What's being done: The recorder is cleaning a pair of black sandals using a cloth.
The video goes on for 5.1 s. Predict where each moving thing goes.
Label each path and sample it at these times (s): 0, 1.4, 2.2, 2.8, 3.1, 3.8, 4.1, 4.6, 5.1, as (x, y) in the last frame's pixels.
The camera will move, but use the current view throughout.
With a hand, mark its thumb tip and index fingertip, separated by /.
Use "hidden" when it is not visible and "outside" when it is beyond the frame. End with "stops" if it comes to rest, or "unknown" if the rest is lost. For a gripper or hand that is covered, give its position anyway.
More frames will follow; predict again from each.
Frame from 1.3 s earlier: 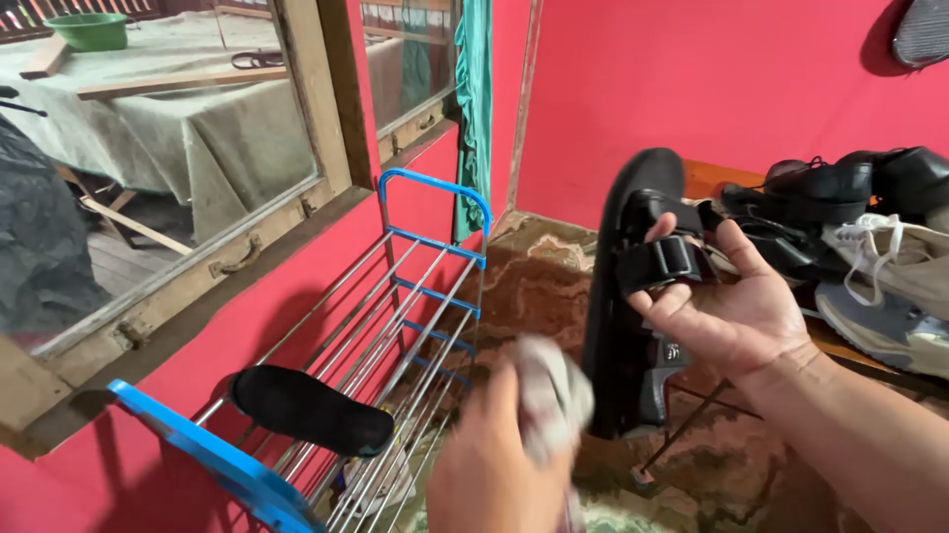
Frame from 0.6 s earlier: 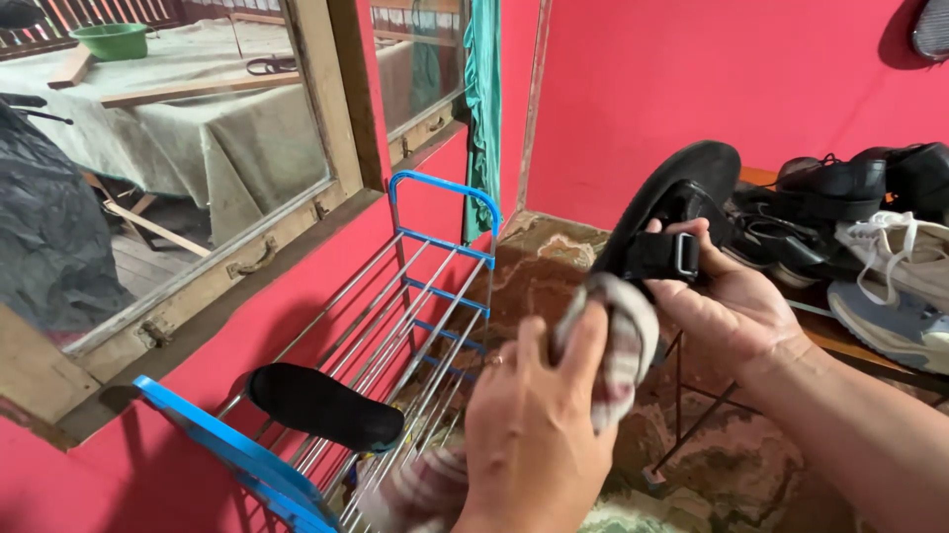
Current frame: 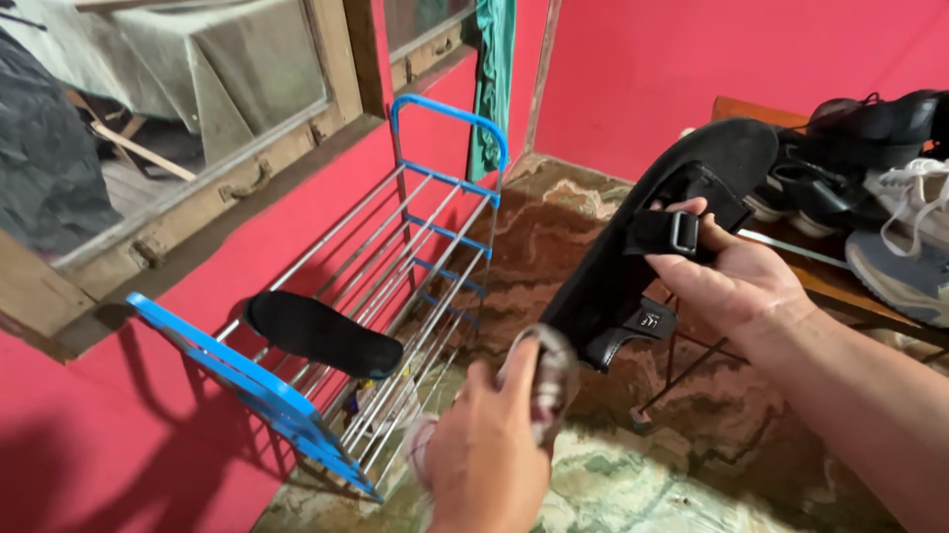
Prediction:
black strapped sandal: (649, 244) (532, 241) (558, 310) (561, 302) (566, 310) (583, 310) (620, 281) (667, 236) (594, 272)
red and white plaid cloth: (546, 385) (535, 289) (511, 298) (491, 277) (471, 308) (518, 280) (587, 272) (478, 234) (517, 259)
left hand: (547, 433)/(540, 327) (544, 282)/(509, 282) (530, 311)/(496, 264) (505, 295)/(448, 253) (500, 314)/(439, 282) (544, 302)/(504, 268) (577, 300)/(540, 243) (499, 253)/(439, 196) (521, 288)/(497, 219)
right hand: (701, 206)/(704, 210) (545, 254)/(523, 262) (557, 281)/(535, 282) (580, 265)/(558, 271) (612, 255)/(564, 254) (628, 262)/(603, 264) (643, 247)/(583, 258) (735, 171)/(690, 192) (650, 203)/(609, 214)

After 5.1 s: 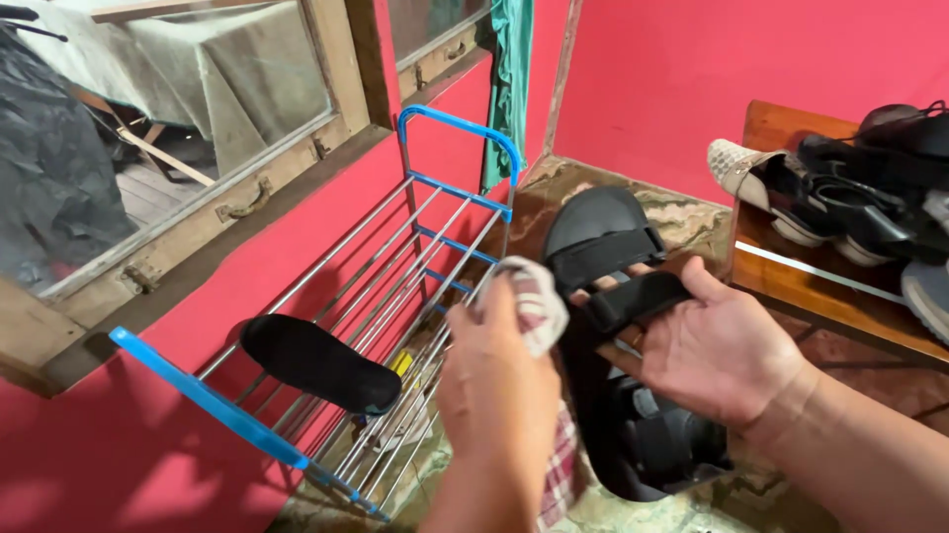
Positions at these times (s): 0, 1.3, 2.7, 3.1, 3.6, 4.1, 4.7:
black strapped sandal: (620, 329) (611, 361) (528, 365) (565, 379) (650, 323) stops
red and white plaid cloth: (534, 314) (542, 319) (441, 328) (524, 316) (502, 306) (483, 289) (550, 324)
left hand: (538, 348)/(514, 269) (544, 364)/(500, 275) (457, 370)/(395, 291) (497, 372)/(465, 270) (496, 342)/(492, 253) (477, 358)/(468, 265) (519, 377)/(530, 278)
right hand: (687, 254)/(639, 269) (647, 298)/(605, 298) (575, 286)/(529, 297) (606, 275)/(554, 276) (557, 365)/(590, 393) (587, 397)/(568, 361) (544, 380)/(538, 364)

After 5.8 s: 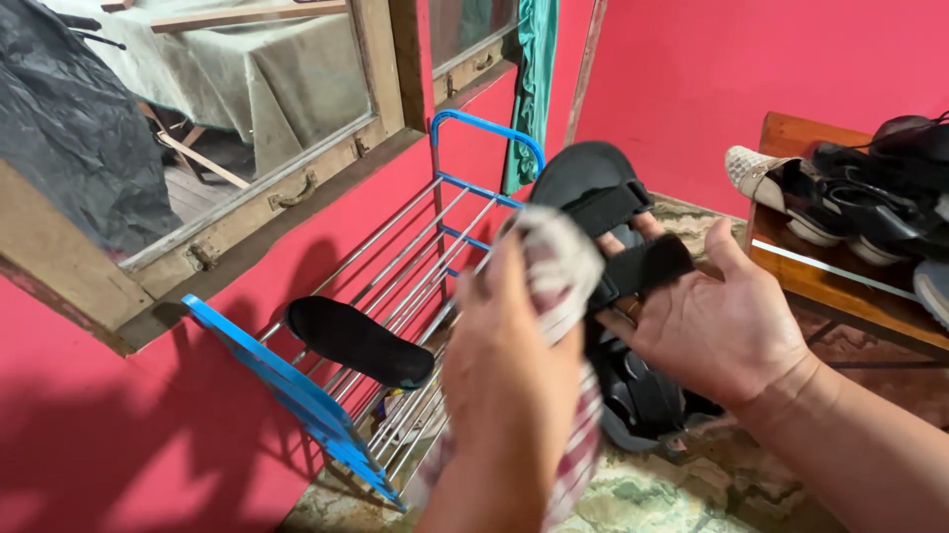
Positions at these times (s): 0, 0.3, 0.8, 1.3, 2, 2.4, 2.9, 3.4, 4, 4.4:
black strapped sandal: (615, 281) (621, 247) (646, 258) (705, 313) (706, 328) (696, 316) (661, 312) (653, 290) (660, 265) (639, 310)
red and white plaid cloth: (556, 281) (533, 352) (555, 389) (563, 246) (624, 296) (587, 277) (523, 249) (621, 295) (643, 327) (580, 284)
left hand: (572, 311)/(512, 233) (563, 371)/(491, 299) (560, 357)/(528, 322) (528, 292)/(553, 198) (588, 357)/(609, 263) (566, 320)/(557, 257) (532, 284)/(494, 213) (611, 324)/(558, 244) (662, 334)/(580, 259) (599, 294)/(516, 223)
right hand: (725, 217)/(631, 215) (716, 198)/(657, 206) (742, 186)/(673, 188) (604, 317)/(584, 286) (610, 364)/(628, 362) (597, 343)/(589, 325) (604, 350)/(586, 281) (696, 217)/(595, 237) (714, 210)/(677, 221) (659, 266)/(627, 255)

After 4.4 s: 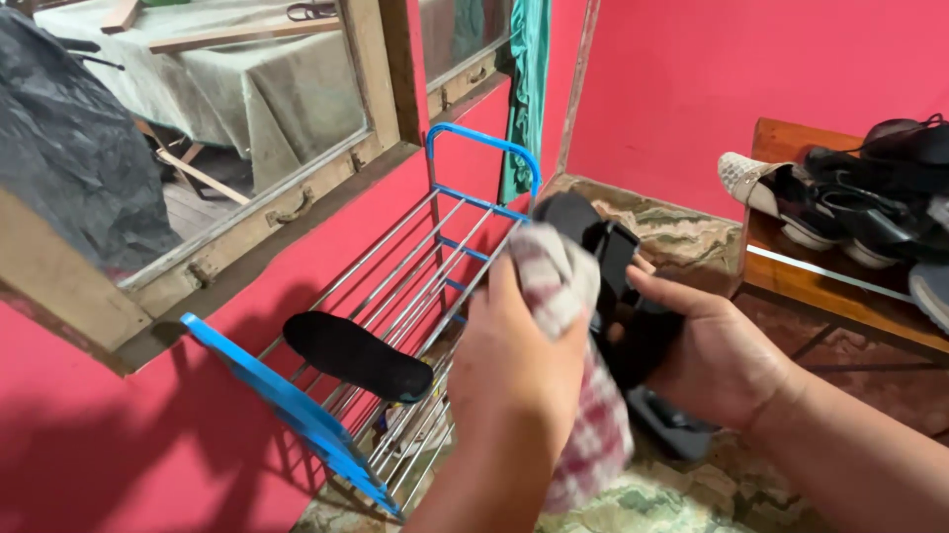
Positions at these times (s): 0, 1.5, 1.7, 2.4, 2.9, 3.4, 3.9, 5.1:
black strapped sandal: (623, 318) (612, 361) (612, 365) (588, 418) (606, 401) (616, 347) (612, 274) (608, 345)
red and white plaid cloth: (560, 296) (571, 304) (515, 266) (520, 279) (556, 292) (508, 376) (564, 291) (495, 276)
left hand: (579, 306)/(496, 237) (545, 323)/(592, 263) (498, 315)/(486, 235) (532, 302)/(521, 294) (536, 317)/(531, 294) (502, 306)/(470, 277) (560, 294)/(534, 228) (513, 307)/(481, 229)
right hand: (640, 274)/(610, 264) (654, 418)/(631, 405) (667, 432)/(648, 418) (651, 485)/(652, 484) (655, 441)/(639, 439) (631, 389)/(629, 371) (652, 230)/(611, 233) (625, 307)/(579, 315)

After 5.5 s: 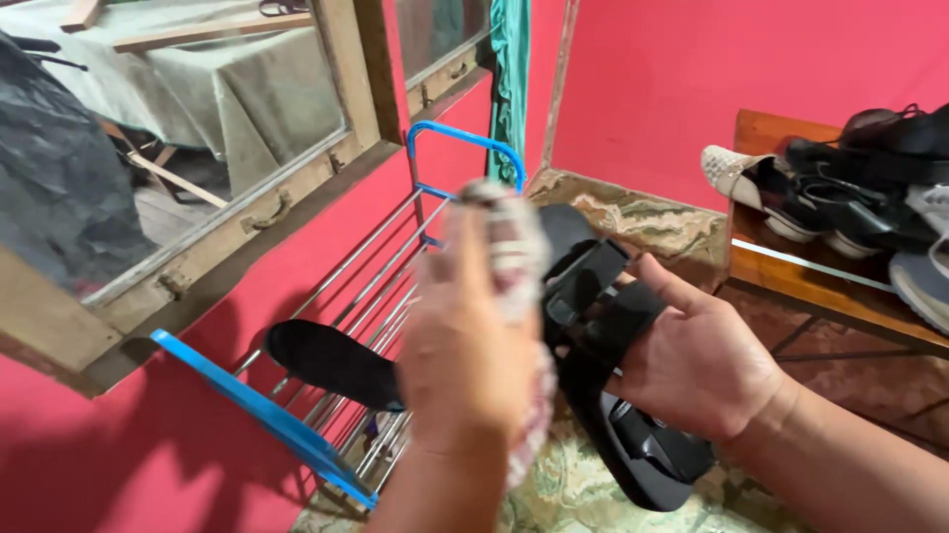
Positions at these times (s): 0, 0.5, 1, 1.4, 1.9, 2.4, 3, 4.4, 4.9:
black strapped sandal: (601, 343) (620, 373) (576, 348) (578, 357) (599, 370) (591, 353) (597, 269) (602, 261) (608, 282)
red and white plaid cloth: (507, 259) (640, 299) (486, 271) (478, 276) (572, 329) (491, 301) (539, 293) (533, 289) (557, 298)
left hand: (526, 303)/(482, 215) (590, 335)/(595, 250) (512, 306)/(486, 240) (499, 299)/(461, 225) (557, 358)/(522, 267) (521, 319)/(475, 255) (557, 320)/(492, 232) (558, 305)/(473, 231) (571, 314)/(494, 246)
right hand: (643, 259)/(571, 273) (647, 258)/(592, 257) (639, 256)/(572, 280) (641, 253)/(540, 295) (631, 284)/(539, 332) (659, 270)/(594, 295) (656, 206)/(608, 207) (643, 213)/(593, 205) (640, 241)/(591, 240)

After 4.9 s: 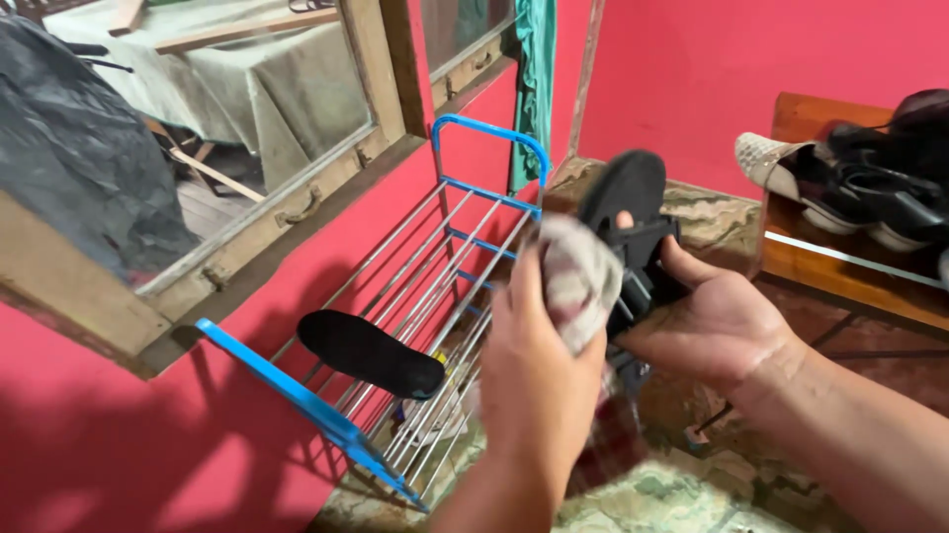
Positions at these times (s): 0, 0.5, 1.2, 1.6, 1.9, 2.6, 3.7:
black strapped sandal: (630, 274) (630, 353) (587, 384) (585, 408) (578, 404) (572, 317) (617, 281)
red and white plaid cloth: (578, 289) (606, 316) (552, 312) (545, 304) (533, 313) (486, 438) (527, 330)
left hand: (593, 305)/(516, 237) (607, 350)/(570, 269) (549, 351)/(528, 285) (541, 341)/(527, 271) (536, 346)/(513, 265) (517, 432)/(446, 358) (549, 321)/(453, 274)
right hand: (664, 232)/(614, 231) (647, 276)/(584, 285) (613, 288)/(554, 309) (619, 307)/(555, 320) (603, 300)/(537, 312) (637, 265)/(581, 243) (674, 212)/(626, 196)

